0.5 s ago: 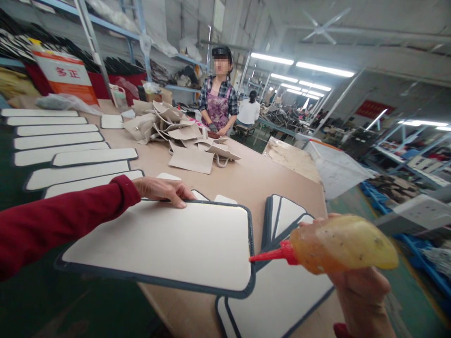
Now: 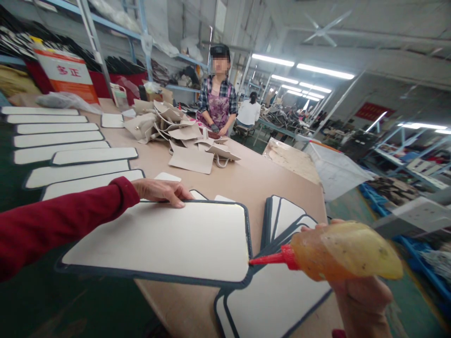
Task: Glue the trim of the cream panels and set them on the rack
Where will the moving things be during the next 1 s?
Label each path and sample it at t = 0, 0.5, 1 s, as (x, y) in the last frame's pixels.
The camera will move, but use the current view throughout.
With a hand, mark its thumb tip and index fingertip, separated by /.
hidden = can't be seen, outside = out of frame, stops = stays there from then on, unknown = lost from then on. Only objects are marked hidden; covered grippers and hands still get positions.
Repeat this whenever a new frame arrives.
cream panel with dark trim: (163, 240) (165, 236) (174, 236)
glue bottle with red nozzle: (338, 252) (339, 258) (339, 264)

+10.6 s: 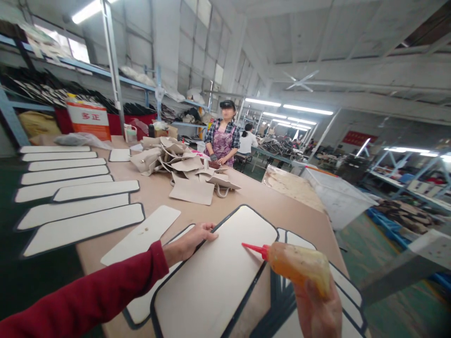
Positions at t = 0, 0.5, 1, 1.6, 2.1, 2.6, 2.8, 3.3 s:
cream panel with dark trim: (215, 277) (215, 277) (220, 280) (214, 280) (213, 274) (214, 275) (212, 279) (210, 267)
glue bottle with red nozzle: (296, 264) (298, 265) (296, 261) (281, 278) (275, 307) (269, 300) (292, 272) (285, 277)
left hand: (222, 240)/(220, 232) (225, 241)/(220, 232) (229, 240)/(224, 232) (223, 236)/(220, 228) (220, 235)/(216, 228) (220, 238)/(216, 230) (219, 239)/(216, 231) (215, 232)/(214, 227)
right hand: (309, 277)/(308, 256) (307, 281)/(314, 264) (306, 273)/(303, 252) (296, 289)/(296, 269) (294, 313)/(295, 281) (288, 305)/(287, 276) (300, 286)/(299, 266) (293, 289)/(290, 268)

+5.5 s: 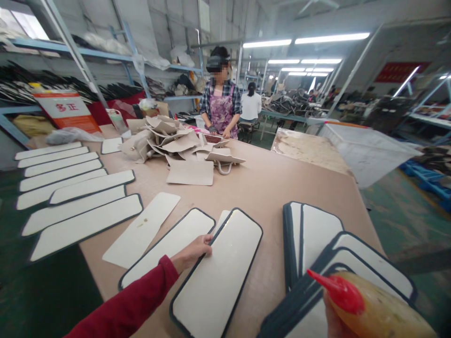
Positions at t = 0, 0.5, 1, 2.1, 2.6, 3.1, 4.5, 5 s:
cream panel with dark trim: (218, 274) (216, 253) (148, 332) outside outside (193, 287) (228, 290) (210, 296)
glue bottle with red nozzle: hidden hidden (420, 281) (392, 296) (383, 276) hidden (321, 251) (303, 255)
left hand: (210, 256)/(218, 246) (191, 256)/(212, 234) (131, 291)/(185, 272) (67, 327)/(149, 337) (70, 320)/(141, 331) (152, 292)/(200, 259) (182, 312)/(227, 271) (183, 307)/(232, 261)

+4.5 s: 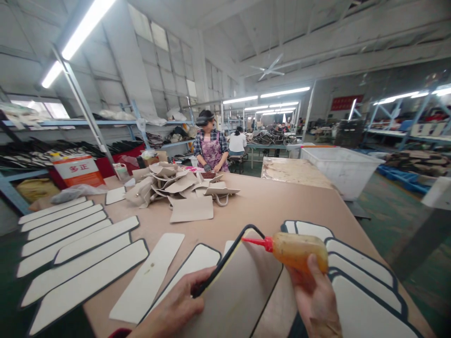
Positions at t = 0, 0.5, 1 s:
cream panel with dark trim: (236, 293) (223, 297) (218, 294)
glue bottle with red nozzle: (297, 251) (287, 257) (271, 270)
left hand: (204, 313)/(233, 280) (205, 307)/(235, 269) (206, 291)/(231, 258)
right hand: (308, 252)/(306, 242) (299, 256)/(296, 247) (286, 275)/(283, 258)

